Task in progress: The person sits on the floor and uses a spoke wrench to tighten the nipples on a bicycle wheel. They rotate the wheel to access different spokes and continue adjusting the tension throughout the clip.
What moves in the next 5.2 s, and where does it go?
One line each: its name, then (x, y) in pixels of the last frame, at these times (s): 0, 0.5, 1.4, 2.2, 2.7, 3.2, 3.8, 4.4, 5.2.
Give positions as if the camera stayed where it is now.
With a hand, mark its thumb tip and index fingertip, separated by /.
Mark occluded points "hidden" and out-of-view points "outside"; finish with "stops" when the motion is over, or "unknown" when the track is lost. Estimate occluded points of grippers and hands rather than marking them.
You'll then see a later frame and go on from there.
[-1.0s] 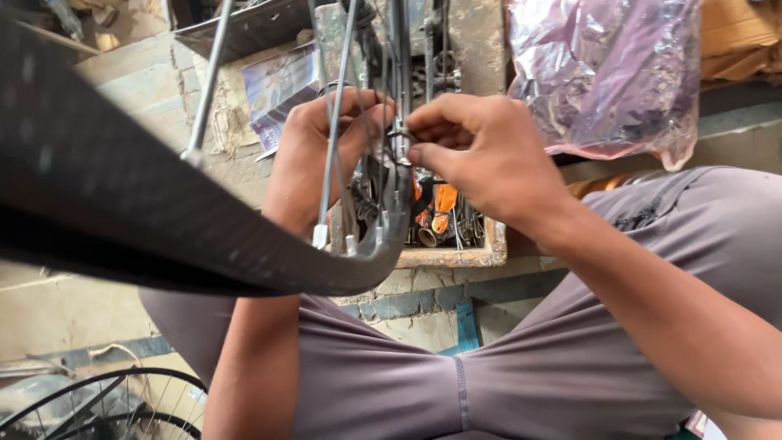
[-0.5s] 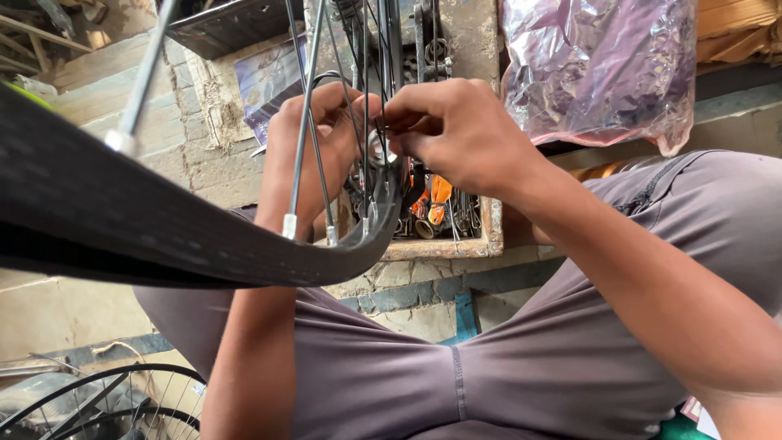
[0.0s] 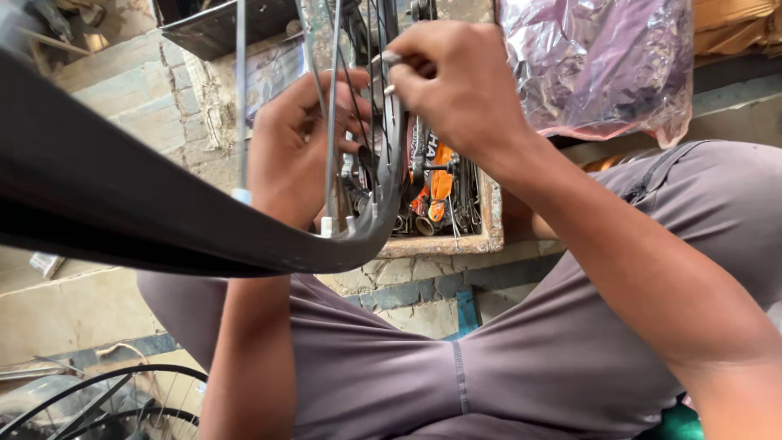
black bicycle wheel with spokes: (257, 232) (256, 233) (254, 231) (255, 230) (255, 226) (266, 219) (257, 243) (278, 206) (278, 220)
small round metal spoke wrench: (389, 73) (392, 138) (388, 136) (382, 133) (404, 96) (395, 125) (389, 143) (399, 129) (394, 138)
left hand: (353, 95)/(369, 85) (385, 103)/(368, 90) (373, 103)/(367, 83) (369, 96)/(353, 110) (385, 111)/(385, 100) (384, 102)/(382, 98) (387, 126)/(358, 135) (392, 95)/(389, 84) (402, 116)/(368, 129)
right hand: (395, 72)/(396, 58) (406, 132)/(396, 122) (396, 138)/(400, 123) (395, 126)/(388, 117) (408, 93)/(418, 88) (400, 128)/(411, 122) (387, 135)/(384, 117) (410, 132)/(408, 120) (420, 120)/(407, 109)

